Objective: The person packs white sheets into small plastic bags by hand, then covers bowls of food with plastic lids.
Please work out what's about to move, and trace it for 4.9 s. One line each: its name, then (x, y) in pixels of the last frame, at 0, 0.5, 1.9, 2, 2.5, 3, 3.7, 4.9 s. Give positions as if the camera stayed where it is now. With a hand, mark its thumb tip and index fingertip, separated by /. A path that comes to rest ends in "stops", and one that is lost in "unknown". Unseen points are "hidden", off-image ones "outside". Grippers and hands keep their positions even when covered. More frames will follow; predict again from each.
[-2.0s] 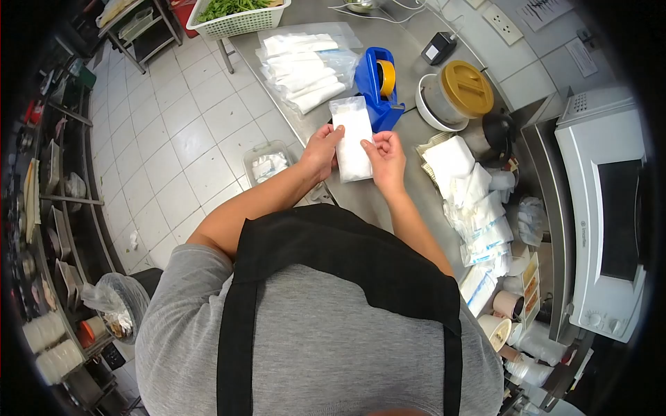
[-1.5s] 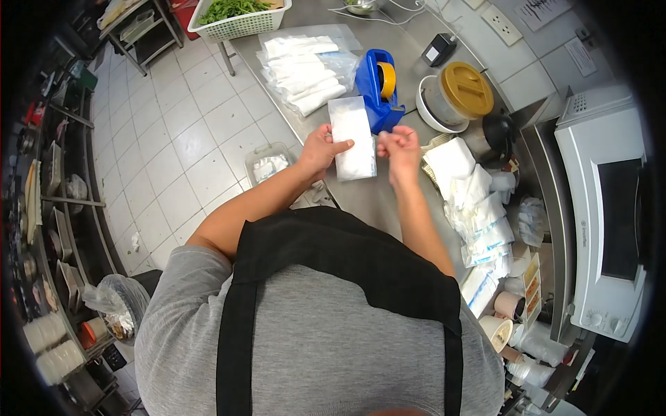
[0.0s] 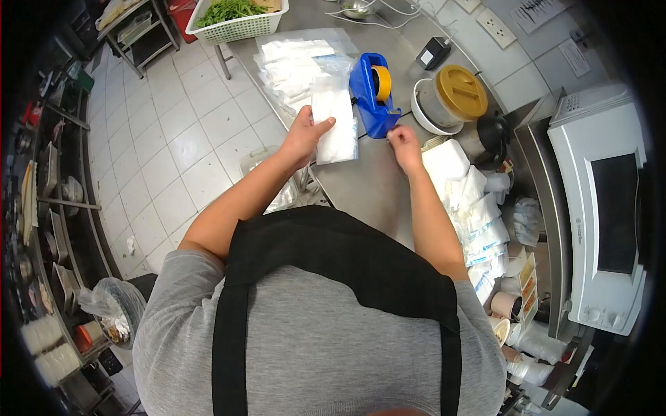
clear plastic bag of white sheets: (335, 120) (345, 118) (355, 123) (358, 128) (386, 160) (493, 222) (477, 218) (481, 239)
clear plastic bag of white sheets: hidden hidden hidden hidden hidden hidden (323, 88) (341, 57)
left hand: (335, 119)/(328, 111) (346, 117)/(341, 106) (352, 126)/(355, 110) (346, 119)/(348, 113) (374, 176)/(379, 152) (352, 151)/(354, 131) (320, 97)/(317, 84) (356, 97)/(363, 88)
right hand: (389, 133)/(393, 137) (390, 141)/(401, 141) (366, 143)/(369, 139) (372, 146)/(376, 140) (389, 179)/(406, 167) (506, 227)/(512, 223) (498, 212)/(504, 210) (370, 155)/(386, 131)

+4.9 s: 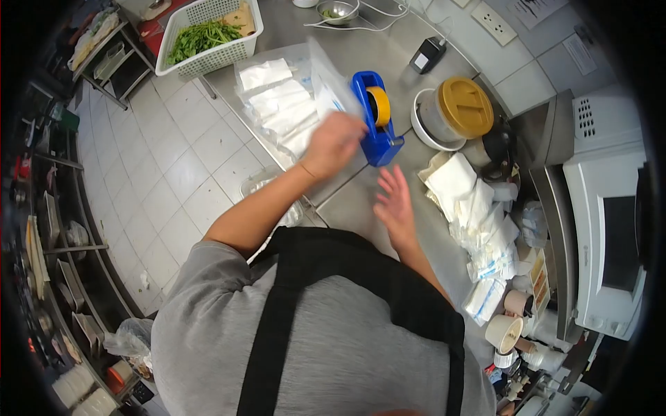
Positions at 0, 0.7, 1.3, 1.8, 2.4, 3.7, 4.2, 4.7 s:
clear plastic bag of white sheets: (333, 94) (363, 198) (382, 200) (381, 218) (381, 211) (397, 209) (390, 219) (390, 217)
left hand: (356, 138)/(362, 130) (338, 172)/(339, 162) (369, 177)/(380, 171) (318, 226)/(323, 224) (336, 192)/(329, 193) (375, 240)/(379, 234) (364, 244)/(372, 239) (365, 247)/(372, 241)
right hand: (377, 204)/(392, 171) (411, 201)/(413, 187) (428, 209)/(433, 204) (410, 257)/(409, 254) (418, 215)/(419, 222) (393, 246)/(395, 235) (405, 254)/(399, 245) (393, 264)/(386, 257)

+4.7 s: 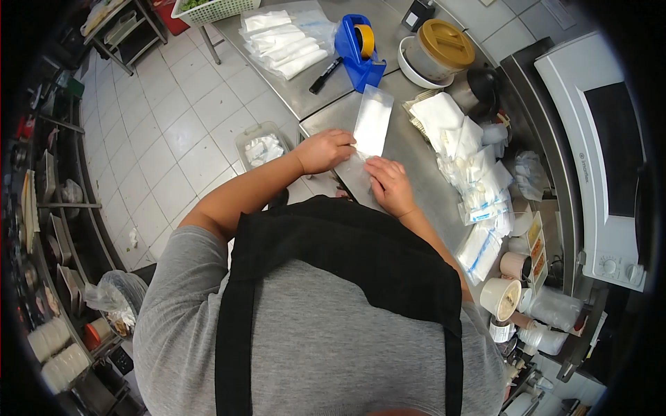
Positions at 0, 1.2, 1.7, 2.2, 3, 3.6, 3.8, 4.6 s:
clear plastic bag of white sheets: (371, 127) (380, 126) (381, 123) (385, 124) (384, 123) (352, 94) (321, 80) (305, 71)
left hand: (346, 158)/(354, 151) (341, 157)/(354, 150) (357, 142)/(351, 142) (368, 138)/(357, 136) (371, 122)/(360, 124) (345, 98)/(335, 72) (315, 84)/(304, 69) (300, 76)/(293, 68)
right hand: (376, 179)/(368, 168) (377, 173)/(377, 163) (374, 168)/(382, 154) (384, 139)/(388, 148) (384, 126)/(392, 130) (384, 94)/(383, 96) (390, 52)/(390, 59) (385, 75)/(381, 79)

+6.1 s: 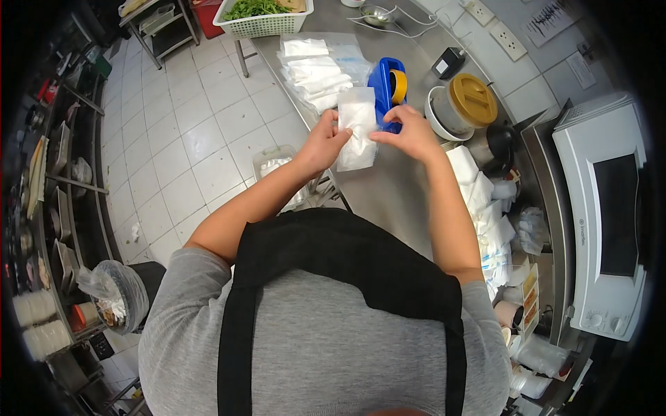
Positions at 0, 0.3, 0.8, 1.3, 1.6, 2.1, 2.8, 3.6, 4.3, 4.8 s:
clear plastic bag of white sheets: (357, 129) (351, 127) (366, 144) (447, 188) (494, 230) (487, 247) stops
clear plastic bag of white sheets: (305, 47) (305, 47) (305, 47) (305, 47) (305, 47) (307, 47) (313, 47) (388, 148) (392, 135) (385, 183)
left hand: (352, 131)/(347, 120) (345, 126)/(339, 119) (355, 118)/(367, 122) (405, 189)/(414, 161) (379, 138)/(380, 113) (288, 46)/(278, 44) (295, 40)/(288, 38) (363, 137)/(356, 94) (387, 106)/(391, 96) (334, 170)/(334, 168)
right hand: (374, 137)/(392, 128) (382, 139)/(388, 129) (396, 153)/(395, 146) (456, 197)/(472, 191) (497, 229)/(504, 224) (440, 202)/(440, 195) (412, 196)/(417, 190) (414, 155)/(402, 149) (437, 175)/(436, 168) (405, 224)/(403, 217)

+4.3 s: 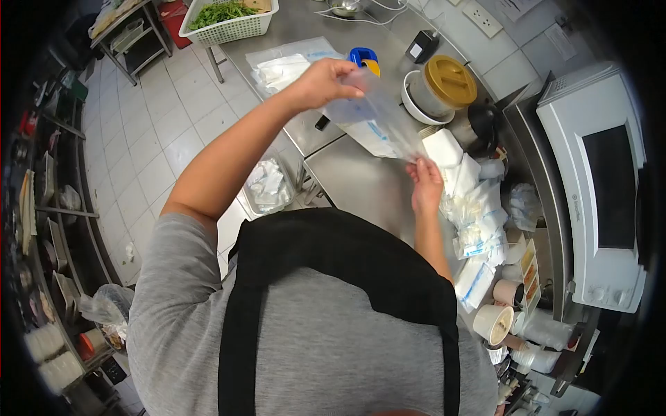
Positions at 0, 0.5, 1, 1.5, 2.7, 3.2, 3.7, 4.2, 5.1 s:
clear plastic bag of white sheets: (369, 127) (367, 176) (365, 169) (368, 166) (361, 160) (365, 162) (383, 173) stops
left hand: (359, 99)/(363, 88) (314, 169)/(313, 167) (322, 146)/(315, 147) (320, 141)/(314, 139) (315, 136)/(310, 135) (344, 150)/(359, 147) (362, 188)/(365, 184) (367, 193)/(372, 189) (363, 205)/(371, 200)
right hand: (420, 162)/(418, 155) (393, 216)/(390, 209) (403, 181)/(402, 186) (416, 182)/(419, 179) (395, 172)/(400, 174) (395, 171)/(400, 172) (399, 188)/(401, 176) (382, 213)/(374, 204) (404, 213)/(399, 209)

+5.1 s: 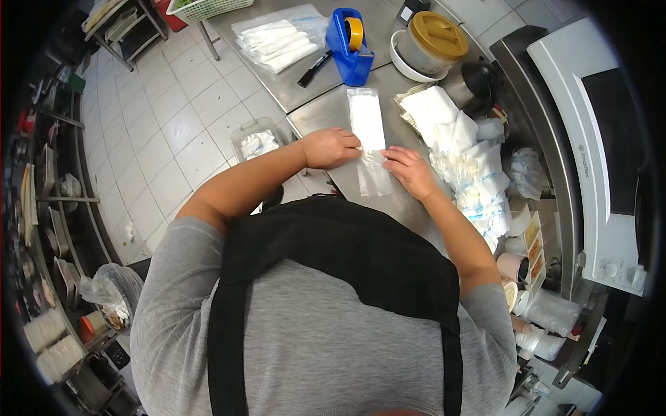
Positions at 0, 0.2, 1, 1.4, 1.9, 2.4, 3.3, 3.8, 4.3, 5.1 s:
clear plastic bag of white sheets: (367, 129) (367, 126) (368, 126) (369, 123) (360, 118) (356, 116) (344, 101) (329, 93) (312, 84) (296, 73)
left hand: (347, 158)/(356, 154) (349, 169)/(357, 155) (356, 161)/(360, 155) (362, 139)/(354, 138) (357, 132)/(349, 129) (347, 131)/(339, 116) (344, 103)/(338, 89) (315, 77)/(320, 79) (309, 85)/(305, 77) (293, 69)/(286, 64)
right hand: (393, 168)/(387, 164) (394, 156)/(390, 152) (389, 163)/(387, 155) (378, 140)/(386, 144) (378, 123)/(381, 123) (366, 124)/(369, 121) (357, 106)/(362, 104) (340, 93)/(347, 94) (364, 65)/(369, 59) (368, 69)/(363, 74)

